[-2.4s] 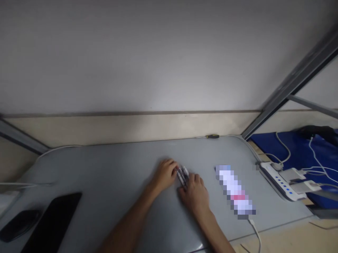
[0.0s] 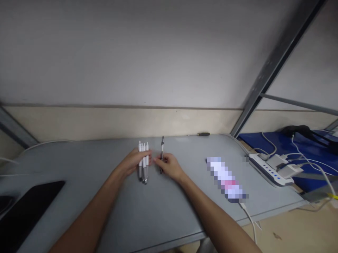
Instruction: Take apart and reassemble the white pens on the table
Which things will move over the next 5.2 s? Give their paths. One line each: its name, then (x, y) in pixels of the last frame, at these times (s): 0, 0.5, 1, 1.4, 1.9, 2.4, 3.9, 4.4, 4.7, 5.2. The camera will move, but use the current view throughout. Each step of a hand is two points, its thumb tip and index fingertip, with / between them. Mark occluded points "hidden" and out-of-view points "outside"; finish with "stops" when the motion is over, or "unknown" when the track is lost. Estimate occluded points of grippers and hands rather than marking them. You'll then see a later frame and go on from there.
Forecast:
black and clear pen: (162, 155) (163, 158) (166, 154) (168, 152) (168, 153) (168, 154) (167, 154) (169, 151) stops
bunch of white pens: (143, 162) (142, 176) (137, 177) (134, 179) (136, 182) (134, 172) (134, 172) (131, 178) stops
white pen with gray grip: (147, 162) (148, 171) (143, 174) (144, 177) (141, 179) hidden (145, 178) (147, 173) (140, 172) (139, 173)
left hand: (154, 153)/(152, 155) (153, 158)/(147, 150) (147, 161)/(153, 154) (148, 161)/(152, 155) (151, 153)/(156, 150) (160, 160)/(163, 159) (158, 155)/(159, 156) (149, 162)/(148, 157) (145, 160)/(146, 155) (142, 160)/(146, 158)
right hand: (154, 159)/(154, 162) (164, 148)/(160, 158) (166, 152)/(168, 153) (173, 144)/(169, 151) (174, 153)/(175, 151) (170, 153)/(171, 152) (174, 150)/(174, 154) (176, 149)/(177, 153) stops

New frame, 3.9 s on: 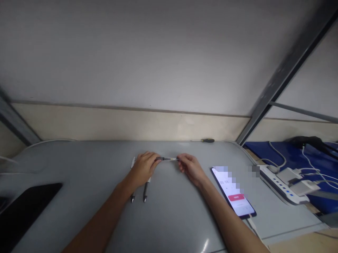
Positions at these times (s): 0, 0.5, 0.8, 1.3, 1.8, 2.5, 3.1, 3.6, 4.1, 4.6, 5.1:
black and clear pen: (170, 160) (173, 157) (173, 157) (173, 156) (172, 159) (175, 171) (166, 165) stops
white pen with gray grip: (146, 184) (148, 179) (142, 179) (141, 179) (143, 170) stops
left hand: (161, 160)/(162, 161) (151, 167)/(151, 161) (147, 165)/(148, 159) (144, 165)/(148, 162) (159, 165)/(161, 157) (167, 172)/(170, 176) (162, 167)/(166, 170) (160, 169)/(165, 172) (165, 167)/(165, 172) stops
right hand: (178, 156)/(178, 160) (180, 155)/(181, 159) (181, 155)/(181, 159) (181, 156)/(182, 159) (180, 156)/(180, 161) (172, 176)/(171, 181) (168, 169)/(168, 168) (169, 169)/(168, 171) (170, 168)/(169, 169) (171, 170)/(170, 167) (174, 169)/(171, 168)

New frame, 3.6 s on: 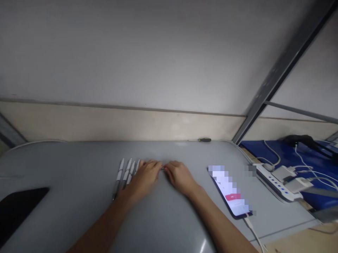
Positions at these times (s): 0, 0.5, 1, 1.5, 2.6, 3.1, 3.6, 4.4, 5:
black and clear pen: (163, 167) (164, 167) (163, 167) (164, 167) (162, 159) (166, 161) (165, 161) (167, 164) (167, 163)
left hand: (156, 170)/(161, 173) (161, 168)/(161, 173) (160, 167)/(160, 172) (161, 167)/(162, 173) (156, 162)/(162, 160) (158, 163)/(164, 162) (156, 163)/(162, 162) (162, 165)/(164, 166) (162, 164)/(164, 164)
right hand: (166, 169)/(164, 172) (167, 169)/(165, 169) (168, 170)/(166, 167) (170, 169)/(168, 168) (181, 155)/(183, 154) (178, 163)/(176, 163) (178, 163)/(177, 163) (170, 169)/(169, 164) (171, 166)/(171, 165)

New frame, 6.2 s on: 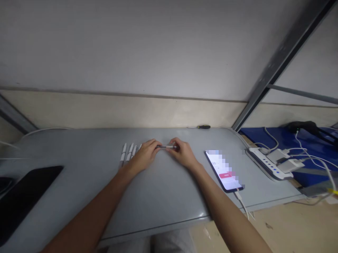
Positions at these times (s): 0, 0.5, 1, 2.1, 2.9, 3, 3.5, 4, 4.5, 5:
black and clear pen: (164, 146) (164, 148) (165, 146) (164, 147) hidden hidden hidden (164, 135) (173, 134) (180, 147)
white pen with gray grip: hidden (138, 156) (138, 156) (138, 156) (138, 156) (138, 156) (138, 156) (138, 156) (136, 160) (135, 163)
left hand: (160, 148)/(163, 148) (160, 149)/(161, 151) (159, 147)/(160, 152) (159, 151)/(164, 154) (162, 143)/(165, 144) (162, 141)/(165, 143) (161, 137)/(163, 138) (157, 135)/(159, 136) (164, 142)/(164, 139) (140, 146)/(140, 148)
right hand: (167, 149)/(169, 147) (168, 148)/(168, 150) (170, 144)/(171, 155) (165, 151)/(165, 153) (166, 144)/(167, 144) (166, 143)/(167, 142) (165, 137)/(167, 138) (166, 137)/(167, 138) (176, 127)/(174, 129) (179, 130)/(181, 129)

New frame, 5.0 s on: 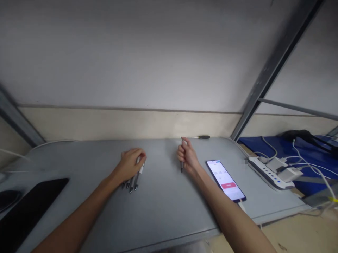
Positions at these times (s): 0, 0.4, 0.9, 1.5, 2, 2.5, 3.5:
black and clear pen: (182, 157) (182, 158) (181, 158) (186, 171) (192, 178) stops
white pen with gray grip: (139, 174) (140, 173) (140, 171) (143, 170) (146, 169) (149, 168) (159, 159)
left hand: (144, 157)/(144, 160) (144, 159)/(145, 162) (145, 161)/(145, 163) (146, 162)/(146, 165) (150, 167)/(149, 166) (150, 169)/(153, 166) (155, 161)/(154, 165)
right hand: (181, 141)/(183, 140) (182, 142)/(183, 141) (181, 141)/(184, 141) (177, 152)/(178, 157) (182, 161)/(180, 159) (186, 159)/(184, 154) (167, 159)/(171, 171)

